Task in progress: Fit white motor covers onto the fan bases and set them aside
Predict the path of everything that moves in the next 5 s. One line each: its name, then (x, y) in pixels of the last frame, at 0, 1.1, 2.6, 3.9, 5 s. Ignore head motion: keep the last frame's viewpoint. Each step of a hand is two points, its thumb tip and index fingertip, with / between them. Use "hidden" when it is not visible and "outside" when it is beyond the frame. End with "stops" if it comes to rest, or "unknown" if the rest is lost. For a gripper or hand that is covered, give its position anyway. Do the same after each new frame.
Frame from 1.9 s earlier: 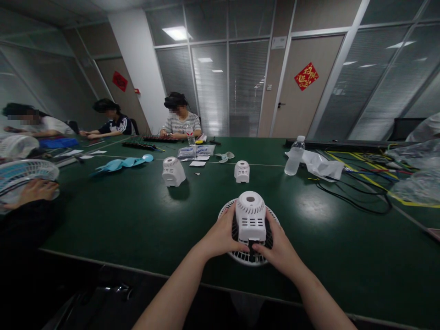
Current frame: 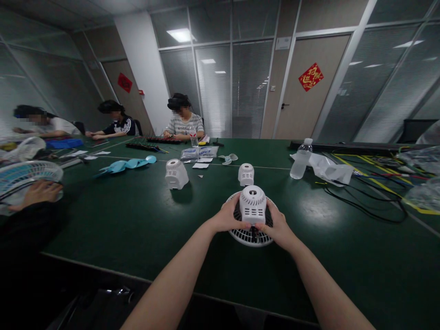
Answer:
left hand: (250, 227)/(246, 192) (252, 228)/(247, 192) (250, 227)/(246, 193) (251, 238)/(238, 210) (261, 227)/(235, 202)
right hand: (255, 222)/(262, 197) (256, 222)/(263, 199) (256, 223)/(262, 197) (273, 211)/(273, 201) (279, 212)/(279, 205)

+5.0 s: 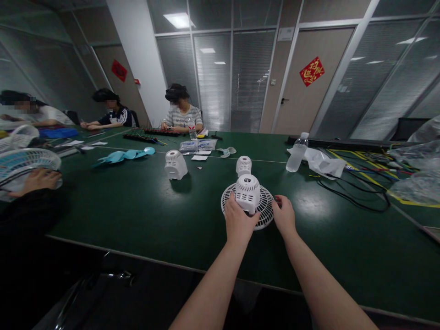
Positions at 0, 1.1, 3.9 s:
white fan grille with motor: (248, 207) (229, 212) (135, 207)
white motor cover: (247, 193) (218, 199) (127, 150)
left hand: (256, 212)/(233, 190) (223, 215)/(204, 196) (148, 161)/(116, 157)

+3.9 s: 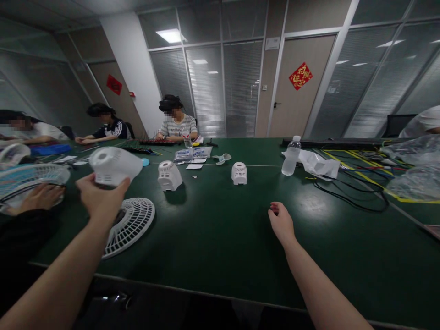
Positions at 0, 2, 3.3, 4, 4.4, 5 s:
white fan grille with motor: (124, 225) (119, 226) hidden (236, 232) (241, 228) (242, 229)
white motor cover: (114, 166) (165, 168) stops
left hand: (137, 175)/(104, 174) (109, 236)/(94, 227) unknown
right hand: (270, 209)/(270, 203) (272, 211)/(269, 205) (268, 210)/(267, 205) (260, 210)/(258, 209) (259, 212)/(257, 204) (260, 210)/(257, 204)

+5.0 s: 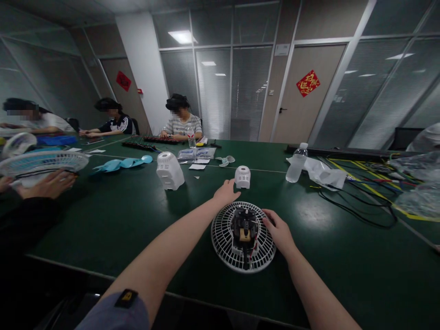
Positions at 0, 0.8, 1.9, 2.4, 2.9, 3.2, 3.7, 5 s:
white motor cover: (242, 177) (241, 175) (243, 220) (247, 221) stops
left hand: (240, 192)/(237, 179) (243, 185)/(237, 172) (250, 238)/(228, 210) (253, 244)/(231, 204) (241, 255)/(236, 202) (240, 252)/(235, 204) (240, 251)/(235, 204) (239, 257)/(235, 206)
right hand: (264, 217)/(261, 210) (264, 217)/(260, 210) (263, 218)/(261, 212) (265, 218)/(262, 207) (250, 251)/(255, 206) (249, 248)/(253, 209) (250, 247)/(254, 210) (247, 251)/(252, 210)

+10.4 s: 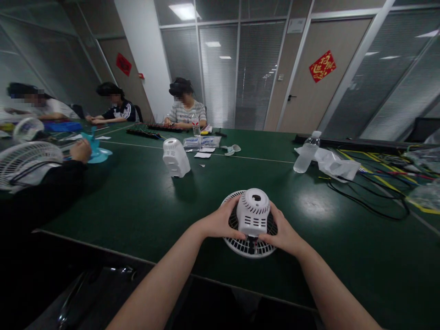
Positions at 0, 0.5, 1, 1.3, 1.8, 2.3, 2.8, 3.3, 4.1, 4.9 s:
white fan grille with motor: (252, 231) (252, 231) (252, 231) (252, 231) (252, 227) (252, 226) (251, 225) (252, 226) (153, 207) (141, 208)
white motor cover: (254, 212) (254, 211) (254, 211) (254, 211) (254, 213) (254, 212) (252, 212) (253, 212) (139, 197) (126, 197)
left hand: (244, 240)/(245, 193) (245, 241)/(246, 195) (245, 237)/(242, 195) (245, 238)/(244, 195) (230, 210)/(229, 195) (258, 243)/(237, 214) (259, 236)/(233, 208) (256, 235)/(235, 209) (152, 213)/(119, 203) (134, 208)/(96, 199)
right hand: (257, 235)/(261, 197) (256, 238)/(261, 196) (256, 234)/(261, 197) (256, 234)/(261, 197) (284, 203)/(277, 197) (287, 202)/(283, 203) (276, 206)/(272, 204) (281, 205)/(278, 203) stops

